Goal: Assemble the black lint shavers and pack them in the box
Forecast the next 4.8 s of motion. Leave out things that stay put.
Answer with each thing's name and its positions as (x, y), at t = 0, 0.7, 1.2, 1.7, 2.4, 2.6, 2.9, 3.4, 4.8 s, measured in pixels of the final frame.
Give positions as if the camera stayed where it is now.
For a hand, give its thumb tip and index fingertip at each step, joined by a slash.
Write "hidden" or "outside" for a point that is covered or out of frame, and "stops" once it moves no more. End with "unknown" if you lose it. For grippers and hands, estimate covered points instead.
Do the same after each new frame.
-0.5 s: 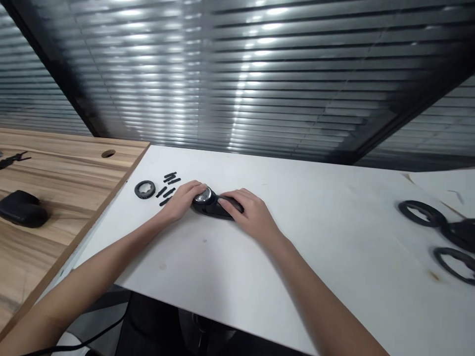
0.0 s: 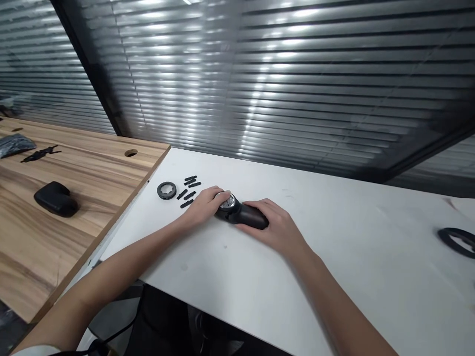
black lint shaver: (241, 213) (239, 214) (238, 215) (235, 217) (235, 217) (236, 218) (235, 218) (234, 215) (232, 213)
left hand: (230, 190)/(222, 204) (231, 192)/(223, 207) (232, 192)/(224, 207) (234, 192)/(231, 201) (237, 204)/(232, 206) (236, 205)/(233, 206) (236, 205)/(233, 207) (231, 203)/(231, 204) (234, 208)/(234, 202)
right hand: (237, 220)/(240, 207) (234, 226)/(236, 207) (236, 225)/(233, 202) (232, 232)/(231, 205) (235, 235)/(232, 208) (234, 234)/(231, 208) (239, 223)/(231, 207) (240, 221)/(231, 204) (239, 218)/(231, 205)

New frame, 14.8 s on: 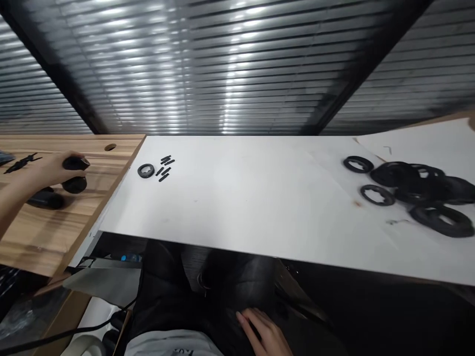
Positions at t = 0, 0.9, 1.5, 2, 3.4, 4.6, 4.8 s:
black lint shaver: (74, 174) (213, 179) (204, 167) (198, 168) (210, 175) (209, 186) (207, 186)
black plastic ring cover: (442, 219) (442, 219) (447, 220) (448, 224) (216, 156) (222, 173) (223, 174)
left hand: (88, 173)/(85, 160) (216, 184)/(223, 165) (210, 165)/(205, 154) (206, 161)/(203, 155) (208, 150)/(216, 163) (214, 159)/(218, 167) unknown

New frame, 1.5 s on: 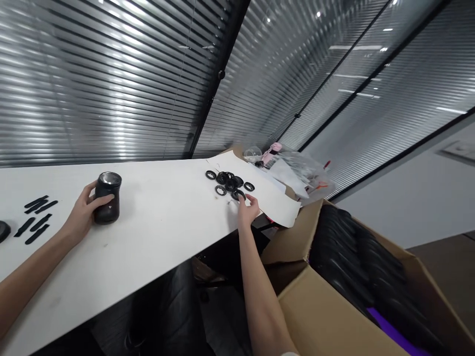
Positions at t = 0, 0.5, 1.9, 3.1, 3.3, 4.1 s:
black lint shaver: (107, 198) (99, 201) (117, 205) (118, 219) (116, 219) (114, 222)
black plastic ring cover: (238, 195) (239, 196) (120, 184) (131, 200) stops
left hand: (115, 195)/(106, 183) (109, 192)/(103, 184) (109, 179)/(121, 190) (119, 188)/(125, 194) unknown
right hand: (241, 195)/(244, 195) (233, 198)/(240, 193) (120, 178)/(115, 177) (112, 189)/(100, 191) (117, 192)/(100, 192) (115, 183)/(102, 199)

